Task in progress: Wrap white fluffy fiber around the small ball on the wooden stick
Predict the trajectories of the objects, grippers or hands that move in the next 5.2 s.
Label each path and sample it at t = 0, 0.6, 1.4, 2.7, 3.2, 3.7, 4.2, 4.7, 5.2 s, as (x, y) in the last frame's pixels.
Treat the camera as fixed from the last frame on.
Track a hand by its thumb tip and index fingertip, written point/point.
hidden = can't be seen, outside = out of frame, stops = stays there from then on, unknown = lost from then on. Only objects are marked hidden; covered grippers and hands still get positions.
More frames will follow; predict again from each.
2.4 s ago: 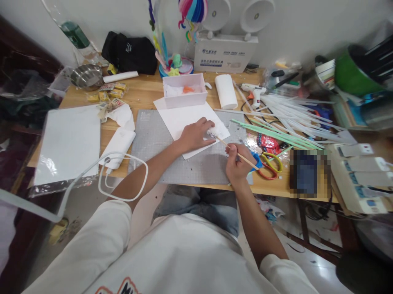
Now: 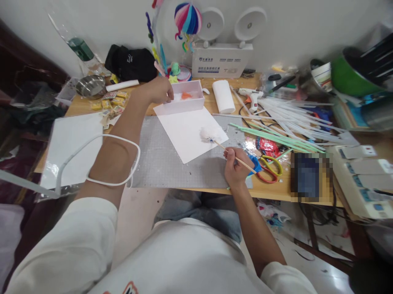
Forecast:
wooden stick: (235, 157) (235, 157) hidden (235, 158) (235, 157) (258, 162) (232, 158) (228, 154) (233, 146)
small white fiber tuft: hidden hidden (210, 131) (213, 154) (213, 155) (212, 147) hidden hidden hidden

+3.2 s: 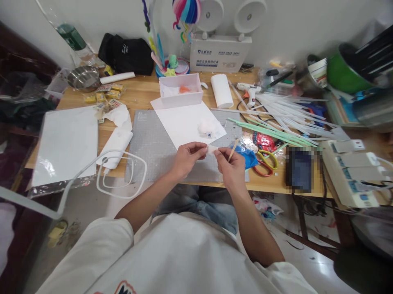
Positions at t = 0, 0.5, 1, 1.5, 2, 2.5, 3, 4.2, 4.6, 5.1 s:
wooden stick: (233, 151) (255, 154) (229, 152) (225, 148) (231, 140) (231, 131) (254, 149) (240, 150) (240, 151) (238, 146)
left hand: (211, 150)/(208, 148) (207, 142)/(210, 141) (207, 136)/(209, 134) (206, 135)/(208, 132) (204, 134)/(207, 130) (198, 142)/(201, 137) (186, 155)/(190, 149) (205, 142)/(206, 142) (209, 137)/(209, 138) (210, 138)/(209, 137)
right hand: (215, 151)/(214, 154) (265, 147)/(243, 143) (227, 146)/(220, 151) (225, 145)/(218, 149) (224, 133)/(219, 142) (226, 123)/(224, 138) (256, 138)/(241, 148) (241, 144)/(231, 147) (241, 144)/(231, 147) (238, 139)/(228, 142)

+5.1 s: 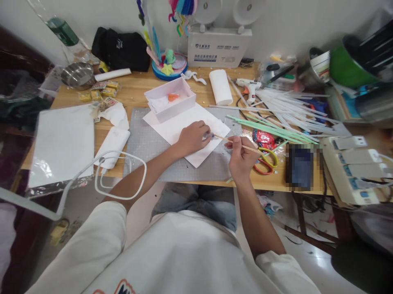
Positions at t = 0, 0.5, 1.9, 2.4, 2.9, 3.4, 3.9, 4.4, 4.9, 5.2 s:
wooden stick: (237, 145) (239, 147) (238, 151) (239, 151) (239, 150) (239, 145) (237, 155) (232, 150) (234, 147) (233, 139)
left hand: (209, 136)/(208, 135) (209, 135)/(208, 135) (160, 87)/(161, 89) (161, 88)/(162, 94) (185, 114)/(186, 117) (211, 140)/(211, 142) (210, 135)/(209, 138) (210, 135)/(208, 137) (210, 134)/(209, 137) (207, 131)/(207, 134)
right hand: (237, 137)/(227, 141) (240, 141)/(230, 143) (238, 145)/(228, 146) (237, 144)/(228, 145) (237, 143)/(227, 144) (239, 139)/(228, 141) (237, 151)/(227, 152) (232, 145)/(223, 147) (233, 141)/(225, 145) (230, 131)/(224, 141)

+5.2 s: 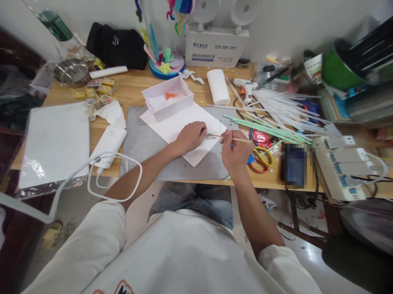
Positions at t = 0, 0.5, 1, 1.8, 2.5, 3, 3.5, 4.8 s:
wooden stick: (230, 138) (229, 130) (239, 150) (249, 157) (255, 157) (208, 156) (195, 158) (244, 127)
pale pink open box: (168, 98) (168, 98) (168, 98) (168, 98) (168, 98) (170, 95) (149, 86) (137, 87)
white paper sheet: (183, 123) (183, 123) (183, 123) (184, 126) (184, 125) (189, 130) (182, 126) (183, 151)
left hand: (205, 131)/(205, 134) (202, 134)/(207, 127) (201, 132)/(207, 124) (210, 140)/(217, 126) (211, 156)/(215, 142) (168, 117)/(168, 104) (144, 101)/(144, 100) (156, 146)/(156, 149)
right hand: (227, 131)/(222, 140) (220, 123)/(220, 136) (237, 143)/(226, 144) (249, 150)/(236, 148) (259, 151)/(244, 150) (200, 166)/(200, 156) (198, 166)/(193, 160) (234, 134)/(227, 127)

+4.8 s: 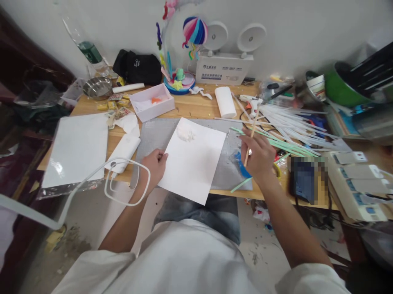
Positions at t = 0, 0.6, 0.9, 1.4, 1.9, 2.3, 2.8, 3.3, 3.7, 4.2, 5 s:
wooden stick: (251, 139) (223, 161) hidden hidden hidden hidden hidden hidden hidden hidden hidden
white paper sheet: (192, 159) (196, 153) (205, 152) stops
blue clay packet: (243, 165) (249, 165) (248, 164) (248, 164) (259, 154) (259, 153) (261, 156) stops
orange clay in clear wrapper: (155, 100) (155, 100) (155, 100) (155, 95) (155, 90) (155, 87) (214, 141) (219, 160) (206, 158) (213, 158) (214, 160)
left hand: (166, 154)/(166, 156) (168, 156)/(167, 159) (176, 157)/(174, 157) (158, 99)/(158, 94) (167, 100)/(162, 96) (157, 81)/(155, 82) (213, 137)/(212, 141) (218, 174)/(215, 164) (213, 166)/(207, 163) (207, 168)/(211, 171) (210, 165)/(208, 158)
right hand: (241, 146)/(234, 139) (246, 166)/(249, 156) (242, 167)/(254, 157) (242, 165)/(255, 154) (250, 159)/(266, 147) (253, 155)/(268, 145) (223, 154)/(223, 152) (218, 174)/(218, 169) (211, 171)/(208, 162) (220, 167)/(216, 168) (221, 158)/(221, 155)

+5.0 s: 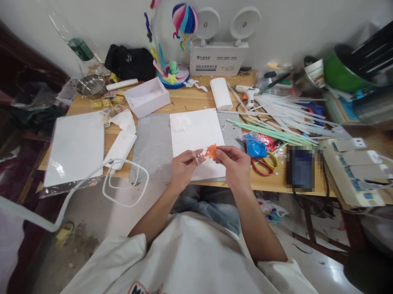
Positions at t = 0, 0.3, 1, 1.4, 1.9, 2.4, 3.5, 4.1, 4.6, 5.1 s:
orange clay in clear wrapper: (209, 153) (207, 156) (204, 158) (207, 158) (206, 158) (207, 158) (201, 164) (204, 157) stops
left hand: (206, 158)/(203, 151) (207, 161)/(205, 152) (205, 160)/(207, 159) (206, 161)/(214, 158) (208, 159)/(206, 150) (206, 153)/(206, 153) (204, 150)/(204, 153) (216, 163)/(207, 150) (213, 161)/(213, 151) (208, 159)/(209, 154)
right hand: (216, 150)/(216, 148) (210, 156)/(210, 151) (202, 162)/(203, 159) (210, 158)/(205, 156) (211, 160)/(206, 159) (213, 157)/(206, 155) (213, 154)/(214, 155) (220, 155)/(220, 158) (211, 156)/(213, 162) (216, 155)/(215, 162)

